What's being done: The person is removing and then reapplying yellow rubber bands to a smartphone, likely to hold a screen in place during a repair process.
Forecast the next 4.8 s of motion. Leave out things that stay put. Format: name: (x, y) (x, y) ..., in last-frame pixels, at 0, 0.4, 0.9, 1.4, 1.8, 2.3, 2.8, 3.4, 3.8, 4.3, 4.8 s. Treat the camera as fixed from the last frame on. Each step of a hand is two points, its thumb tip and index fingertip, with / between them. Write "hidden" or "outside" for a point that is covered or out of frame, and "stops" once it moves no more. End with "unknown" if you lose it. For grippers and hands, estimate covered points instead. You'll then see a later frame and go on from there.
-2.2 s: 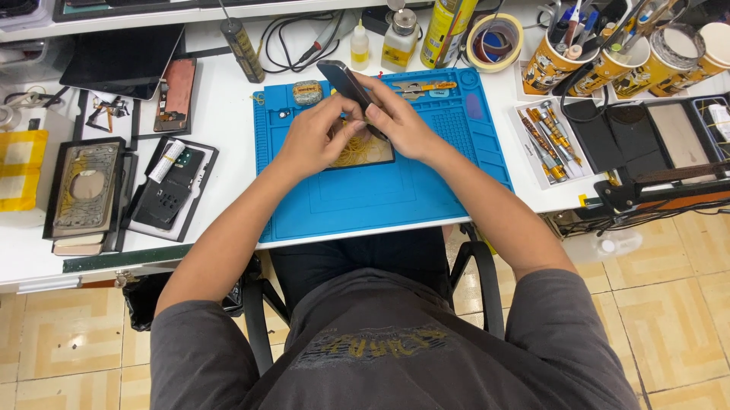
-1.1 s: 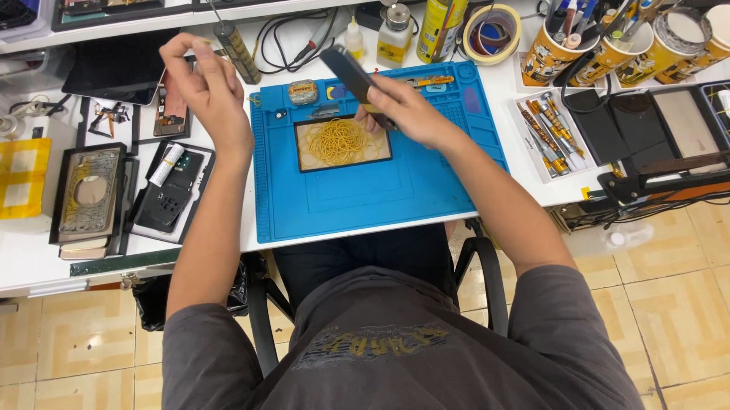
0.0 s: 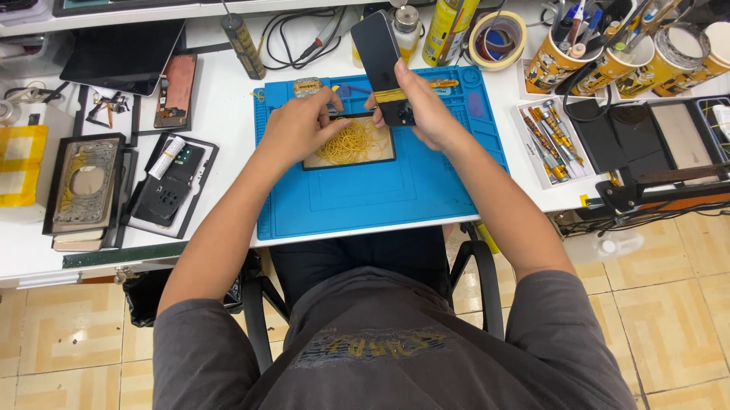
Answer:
dark blue smartphone: (383, 68) (350, 93) (356, 95) (354, 93) (350, 91) (347, 110) (385, 63) (376, 72) (354, 93) stops
yellow rubber band: hidden hidden (366, 121) (363, 120) (365, 120) (308, 88) (334, 107) hidden hidden hidden hidden
left hand: (347, 122)/(337, 110) (359, 117)/(359, 112) (360, 117)/(359, 115) (357, 118)/(357, 116) (361, 122)/(363, 119) (271, 59)/(274, 62) (334, 95)/(340, 103) (351, 124)/(345, 115) (363, 121)/(361, 116) (363, 119)/(359, 115) (358, 116)/(356, 114)
right hand: (395, 65)/(367, 94) (361, 111)/(342, 85) (370, 101)/(349, 81) (370, 100)/(351, 75) (367, 98)/(344, 81) (361, 129)/(336, 93) (398, 59)/(367, 97) (390, 68)/(360, 99) (368, 102)/(349, 85) (382, 97)/(357, 92) (380, 100)/(357, 90)

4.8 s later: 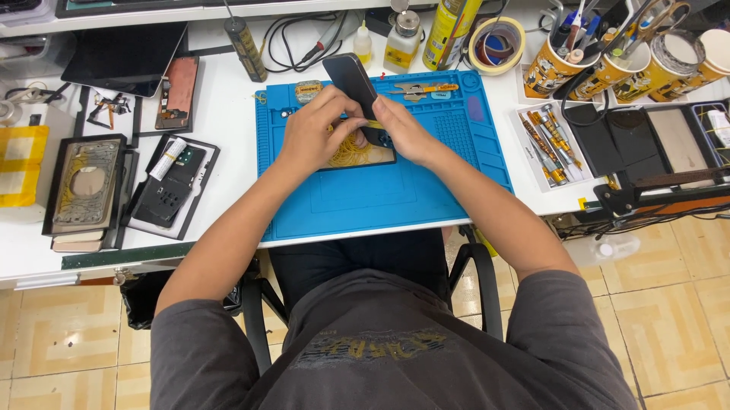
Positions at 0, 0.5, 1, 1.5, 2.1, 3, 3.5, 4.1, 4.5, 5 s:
dark blue smartphone: (358, 95) (357, 93) (347, 106) (359, 106) (401, 59) (357, 95) (357, 93) (346, 120) (380, 75) (384, 73)
yellow rubber band: (371, 123) (370, 125) (325, 95) (314, 81) (347, 122) hidden hidden hidden hidden hidden
yellow rubber band: hidden hidden hidden hidden hidden (371, 126) (364, 122) (289, 93) (317, 75) (347, 130)
left hand: (361, 118)/(359, 115) (369, 129)/(365, 120) (316, 95)/(320, 93) (285, 70)/(289, 73) (350, 111)/(351, 121) (364, 125)/(363, 117) (355, 120)/(359, 116) (266, 62)/(267, 64) (309, 73)/(315, 74) (352, 130)/(351, 127)
right hand: (382, 102)/(359, 93) (377, 94)/(351, 78) (352, 125)/(338, 89) (384, 119)/(358, 130) (420, 54)/(381, 78) (371, 96)/(350, 91) (377, 94)/(350, 86) (356, 140)/(336, 107) (403, 70)/(358, 92) (408, 68)/(359, 81)

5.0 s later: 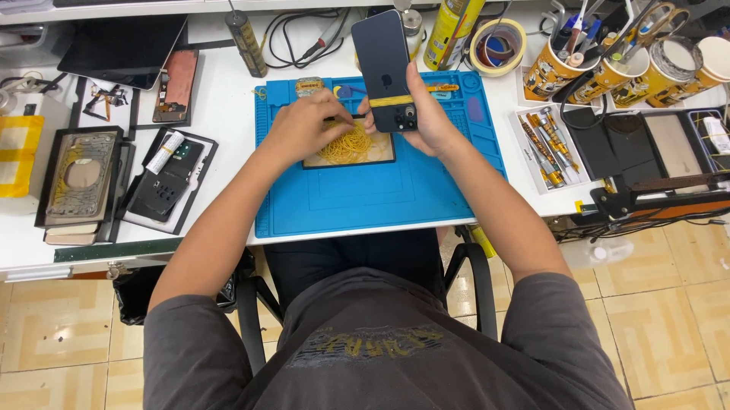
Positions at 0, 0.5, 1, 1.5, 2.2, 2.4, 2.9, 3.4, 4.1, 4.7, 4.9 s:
dark blue smartphone: (386, 71) (359, 94) (360, 92) (357, 94) (361, 92) (357, 94) (359, 93) (355, 93) (353, 93) (350, 115) (361, 103)
left hand: (351, 128)/(350, 124) (361, 123)/(361, 114) (361, 121)/(358, 113) (359, 122)/(358, 118) (364, 127)/(361, 114) (360, 124)/(359, 119) (357, 120)/(360, 117) (358, 123)/(361, 120) (360, 130)/(362, 124) (268, 55)/(272, 60) (218, 29)/(223, 39)
right hand: (410, 66)/(360, 78) (368, 102)/(352, 84) (374, 93)/(361, 86) (371, 100)/(352, 82) (378, 93)/(360, 86) (365, 90)/(355, 84) (375, 99)/(360, 83) (374, 98)/(351, 79) (373, 97)/(350, 76) (363, 134)/(341, 101) (373, 116)/(351, 92)

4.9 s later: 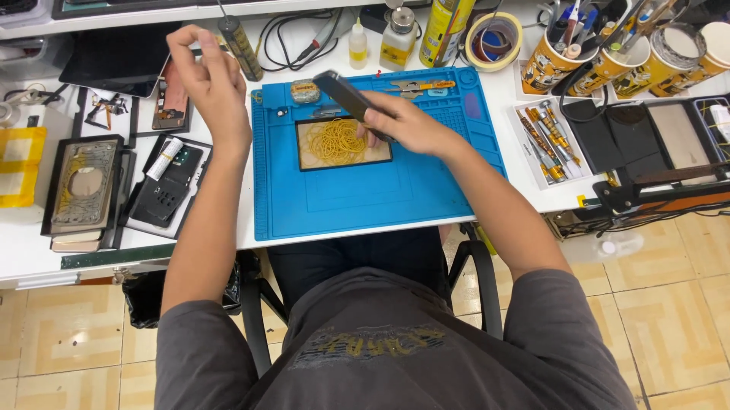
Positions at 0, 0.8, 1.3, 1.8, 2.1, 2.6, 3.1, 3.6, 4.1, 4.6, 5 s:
dark blue smartphone: (354, 105) (373, 75) (372, 78) (371, 86) (364, 91) (351, 96) (343, 97) (342, 118) (391, 60) (383, 67) (376, 75)
yellow rubber band: hidden hidden hidden hidden hidden (363, 126) (361, 131) (357, 129) (353, 126) (350, 135) hidden
left hand: (206, 37)/(213, 46) (351, 129)/(351, 132) (350, 132)/(343, 127) (345, 133)/(332, 131) (345, 117)/(331, 112) (354, 119)/(353, 119) (361, 134)/(358, 124) (208, 45)/(213, 48) (359, 129)/(361, 135) (355, 132)/(354, 133) (348, 121)/(343, 119)
right hand: (366, 117)/(343, 94) (383, 73)/(358, 101) (384, 76)/(367, 70) (377, 83)/(354, 98) (377, 85)/(350, 123) (367, 96)/(355, 90) (360, 101)/(338, 85) (362, 131)/(336, 101) (411, 52)/(368, 94) (400, 60)/(363, 97) (389, 70)/(356, 108)

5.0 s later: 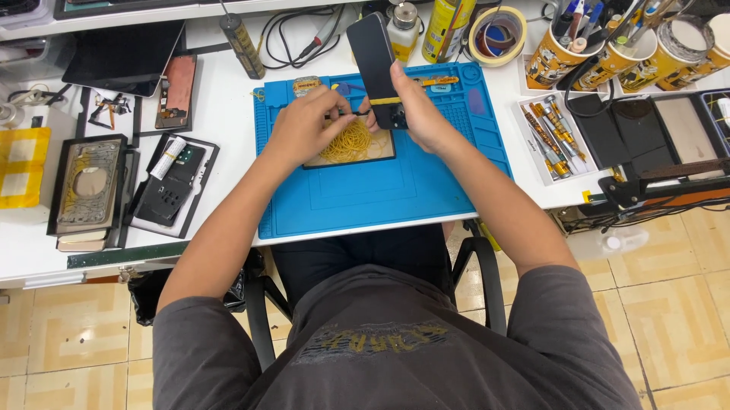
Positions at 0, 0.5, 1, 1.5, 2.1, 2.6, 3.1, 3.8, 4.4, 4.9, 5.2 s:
dark blue smartphone: (378, 71) (356, 88) (353, 89) (356, 87) (352, 88) (356, 84) (351, 108) (395, 54) (389, 60) (359, 88) (351, 92)
yellow rubber band: hidden (371, 121) (368, 122) (371, 119) (366, 120) (371, 121) (327, 80) (356, 124) hidden hidden hidden
left hand: (350, 117)/(345, 115) (362, 119)/(362, 115) (360, 119)/(361, 116) (361, 118)/(365, 114) (361, 120)/(363, 115) (368, 131)/(364, 124) (306, 84)/(308, 81) (358, 116)/(361, 126) (352, 120)/(344, 121) (364, 120)/(364, 116) (362, 122)/(359, 119)
right hand: (391, 65)/(358, 104) (371, 88)/(353, 88) (364, 91)/(345, 77) (369, 86)/(351, 79) (365, 95)/(346, 77) (374, 88)/(349, 72) (362, 115)/(349, 129) (415, 49)/(373, 83) (409, 54)/(368, 85) (381, 90)/(370, 91) (367, 97)/(348, 83)

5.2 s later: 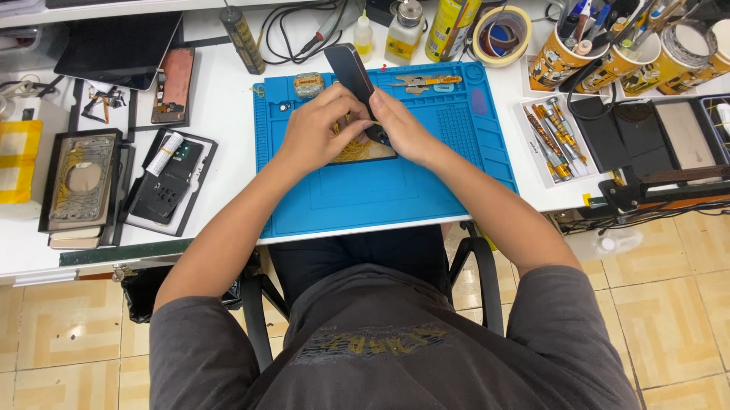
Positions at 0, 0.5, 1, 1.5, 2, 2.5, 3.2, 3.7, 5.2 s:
dark blue smartphone: (356, 89) (359, 84) (348, 106) (353, 122) (411, 46) (398, 56) (372, 81) (362, 88) (349, 104)
yellow rubber band: (372, 123) (372, 116) (348, 92) (355, 109) (361, 125) hidden hidden hidden hidden
yellow rubber band: hidden hidden (365, 128) (388, 106) (414, 81) (404, 90) (380, 113) (375, 121) (354, 99)
left hand: (367, 120)/(365, 118) (367, 119)/(370, 115) (332, 94)/(336, 91) (206, 30)/(215, 37) (365, 120)/(367, 123) (355, 128)/(352, 119) (371, 118)/(373, 105) (370, 116)/(365, 115) (338, 95)/(344, 94)
right hand: (373, 95)/(352, 80) (383, 87)/(359, 75) (369, 103)/(340, 94) (374, 130)/(347, 106) (438, 42)/(385, 63) (423, 55)/(374, 68) (396, 80)/(361, 87) (384, 94)/(359, 83) (368, 100)/(343, 87)

